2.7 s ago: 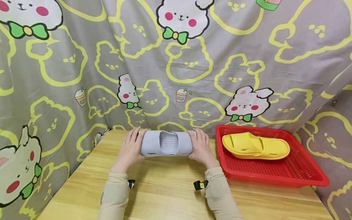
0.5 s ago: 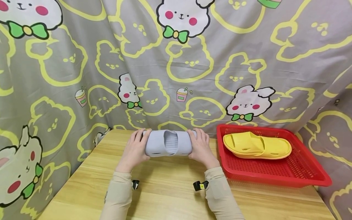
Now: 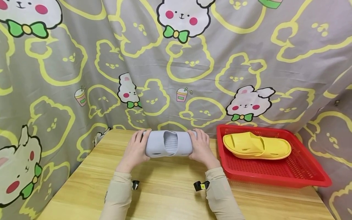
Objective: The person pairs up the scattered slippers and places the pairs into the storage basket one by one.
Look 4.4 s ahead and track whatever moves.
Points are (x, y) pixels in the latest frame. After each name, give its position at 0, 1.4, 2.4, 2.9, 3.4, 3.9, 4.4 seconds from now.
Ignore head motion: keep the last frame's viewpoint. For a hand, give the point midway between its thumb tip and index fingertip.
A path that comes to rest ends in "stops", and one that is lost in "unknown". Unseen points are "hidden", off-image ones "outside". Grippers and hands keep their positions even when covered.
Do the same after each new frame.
nested pair of gray slippers: (169, 144) (169, 138) (174, 137) (182, 138) (192, 139) (204, 140) (217, 141)
left hand: (149, 145) (147, 139) (152, 142) (153, 140) (158, 140) (162, 140) (171, 141)
right hand: (188, 145) (189, 142) (197, 140) (206, 140) (216, 144) (228, 144) (243, 146)

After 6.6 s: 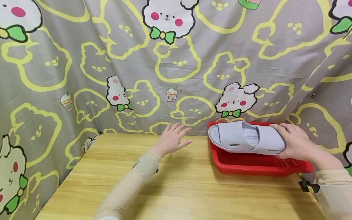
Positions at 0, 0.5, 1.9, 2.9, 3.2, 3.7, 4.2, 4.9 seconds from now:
nested pair of gray slippers: (250, 138) (255, 140) (254, 150) (254, 152) stops
left hand: (191, 136) (199, 137) unknown
right hand: (276, 142) (282, 143) (280, 151) (276, 149) (274, 151) (272, 149) (271, 150) (270, 152)

